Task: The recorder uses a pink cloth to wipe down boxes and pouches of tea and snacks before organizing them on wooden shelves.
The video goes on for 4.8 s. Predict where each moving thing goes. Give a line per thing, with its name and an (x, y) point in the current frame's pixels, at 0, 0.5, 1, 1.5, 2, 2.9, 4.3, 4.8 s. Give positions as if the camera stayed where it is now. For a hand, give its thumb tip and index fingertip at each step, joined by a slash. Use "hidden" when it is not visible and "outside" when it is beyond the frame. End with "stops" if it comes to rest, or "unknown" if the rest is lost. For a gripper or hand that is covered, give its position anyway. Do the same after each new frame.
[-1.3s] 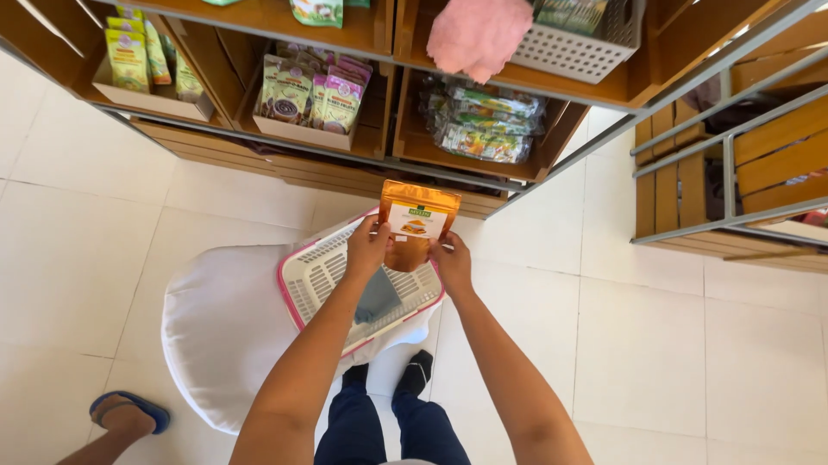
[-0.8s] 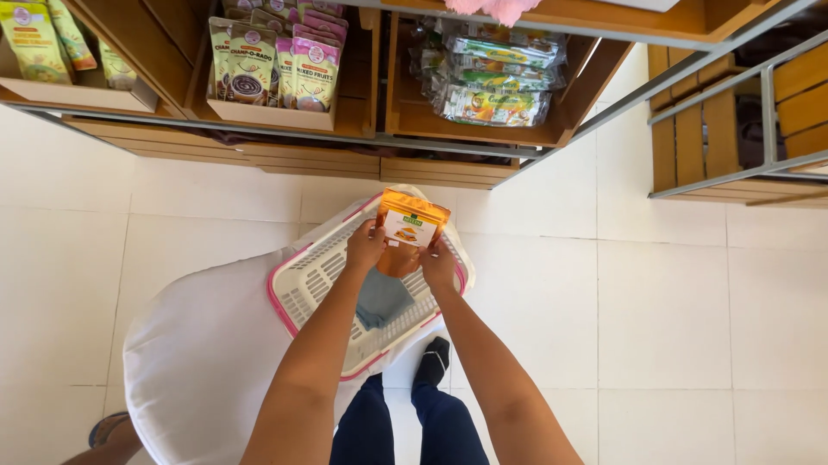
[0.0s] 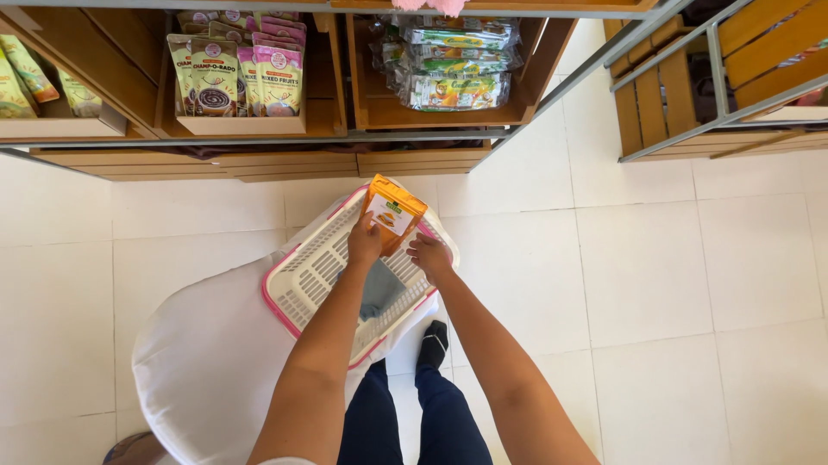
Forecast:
orange foil tea pouch with price sticker: (391, 216) (422, 240) stops
orange foil tea pouch: hidden hidden hidden hidden hidden hidden outside (616, 263)
left hand: (377, 224)/(373, 212) (469, 172)/(474, 152) (641, 54)/(656, 16) unknown
right hand: (416, 241)/(421, 235) (498, 171)/(487, 158) (732, 53)/(707, 32) outside unknown

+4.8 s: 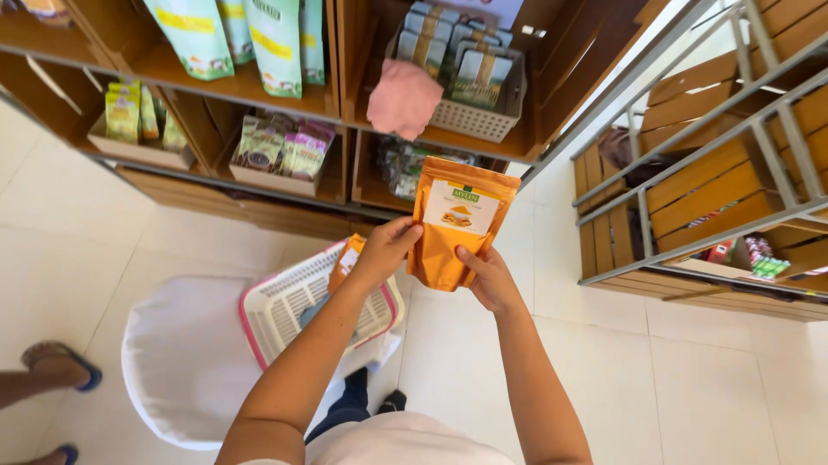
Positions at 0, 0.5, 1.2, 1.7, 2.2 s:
orange foil tea pouch: (457, 222) (434, 265) (359, 259) (353, 261) (353, 265)
left hand: (423, 231)/(424, 225) (390, 263)/(396, 259) (335, 263)/(343, 254) (338, 264)/(341, 262) (342, 263)/(348, 252)
right hand: (458, 248)/(457, 239) (435, 282)/(435, 275) (358, 277)/(362, 283) (356, 278)/(361, 287) (380, 278)/(383, 279)

